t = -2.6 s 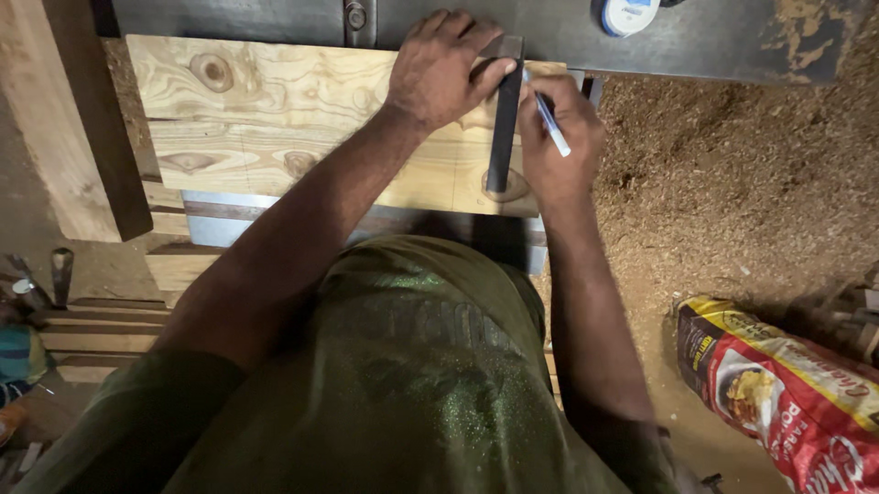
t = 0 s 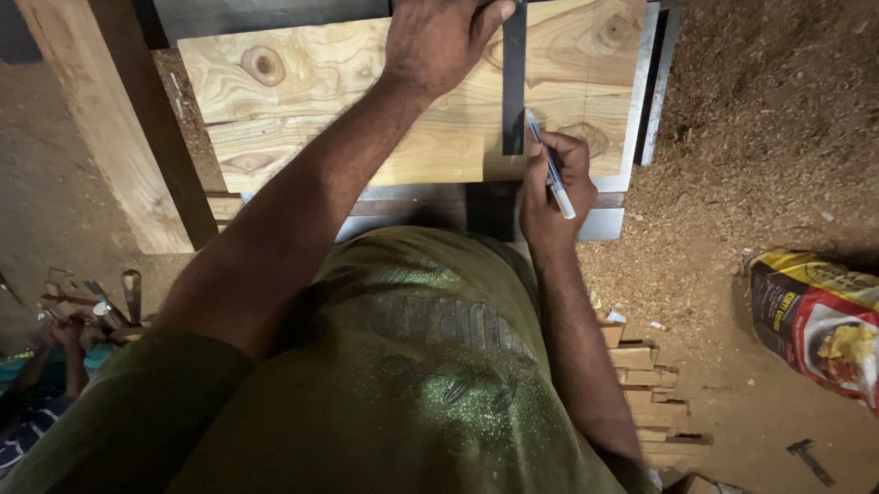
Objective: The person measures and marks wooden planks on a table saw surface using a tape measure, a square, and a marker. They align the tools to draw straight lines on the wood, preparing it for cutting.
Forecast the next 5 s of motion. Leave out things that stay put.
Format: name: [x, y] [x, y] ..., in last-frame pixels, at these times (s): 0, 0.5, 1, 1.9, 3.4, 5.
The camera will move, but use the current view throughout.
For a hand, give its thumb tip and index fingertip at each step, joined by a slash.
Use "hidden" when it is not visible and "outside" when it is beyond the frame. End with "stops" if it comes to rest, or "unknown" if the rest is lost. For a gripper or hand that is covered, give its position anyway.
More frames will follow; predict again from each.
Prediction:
metal try square: [514, 71] [513, 75] [511, 72] [501, 80] [337, 103] [343, 100]
blue and white pen: [551, 167] [547, 163] [545, 162] [551, 66] [554, 215] [404, 189]
left hand: [512, 12]/[487, 0] [512, 16]/[492, 6] [508, 17]/outside [496, 31]/outside [310, 53]/[294, 25] [326, 45]/[318, 42]
right hand: [536, 146]/[542, 142] [535, 143]/[540, 136] [533, 140]/[539, 133] [531, 48]/[533, 42] [529, 188]/[534, 180] [383, 170]/[383, 157]

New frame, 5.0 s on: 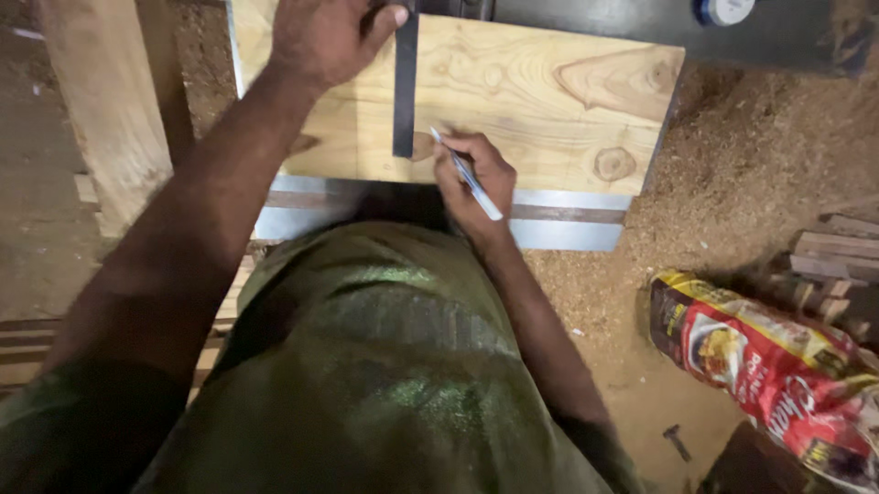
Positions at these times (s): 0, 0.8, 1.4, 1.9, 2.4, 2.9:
blue and white pen: [467, 174] [488, 175] [489, 174] [473, 135] [447, 69] [454, 146]
right hand: [450, 152]/[452, 140] [457, 150]/[462, 145] [459, 149]/[463, 146] [443, 109]/[450, 100] [427, 43]/[432, 38] [432, 126]/[436, 118]

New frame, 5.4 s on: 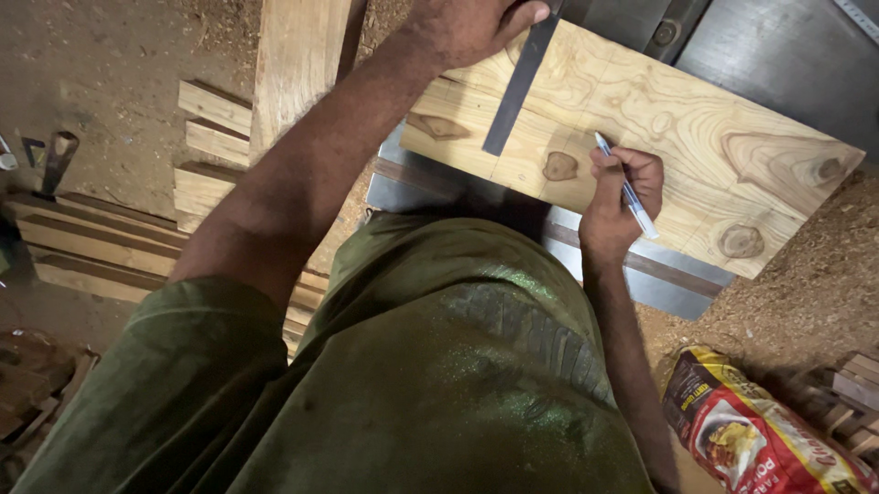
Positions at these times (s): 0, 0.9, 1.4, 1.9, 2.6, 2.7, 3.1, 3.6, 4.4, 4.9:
metal try square: [522, 77] [519, 78] [521, 78] [516, 72] [412, 46] [390, 67] [365, 88] [358, 97] [389, 110] [392, 103]
blue and white pen: [625, 185] [560, 88] [534, 157] [611, 172] [607, 215] [596, 213] [545, 170] [605, 89] [578, 70] [791, 180]
left hand: [547, 15]/[520, 7] [542, 20]/[510, 9] [541, 20]/[511, 16] [538, 17]/outside outside outside/[360, 1] [345, 52]/[366, 64] [337, 51]/[364, 67] [377, 71]/[400, 87] [382, 66]/[404, 79]
right hand: [612, 156]/[618, 155] [544, 61]/[552, 54] [519, 135]/[527, 122] [594, 144]/[593, 145] [584, 179]/[587, 177] [573, 176]/[575, 170] [513, 142]/[515, 131] [568, 60]/[572, 57] [542, 32]/[548, 23] [770, 123]/[779, 121]

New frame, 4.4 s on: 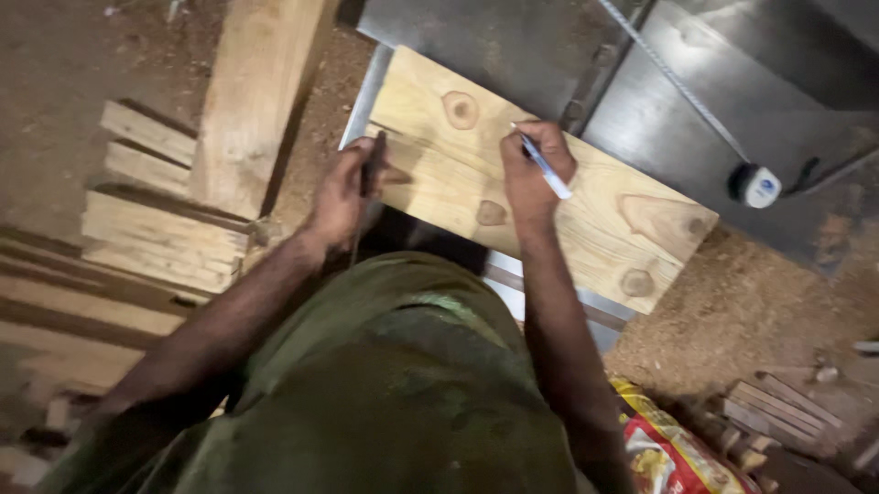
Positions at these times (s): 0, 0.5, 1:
blue and white pen: [540, 161] [691, 253] [693, 244]
left hand: [361, 144]/[381, 158] [364, 138]/[383, 150] [366, 132]/[383, 140]
right hand: [511, 127]/[517, 121] [674, 208]/[681, 208] [677, 207]/[680, 205]

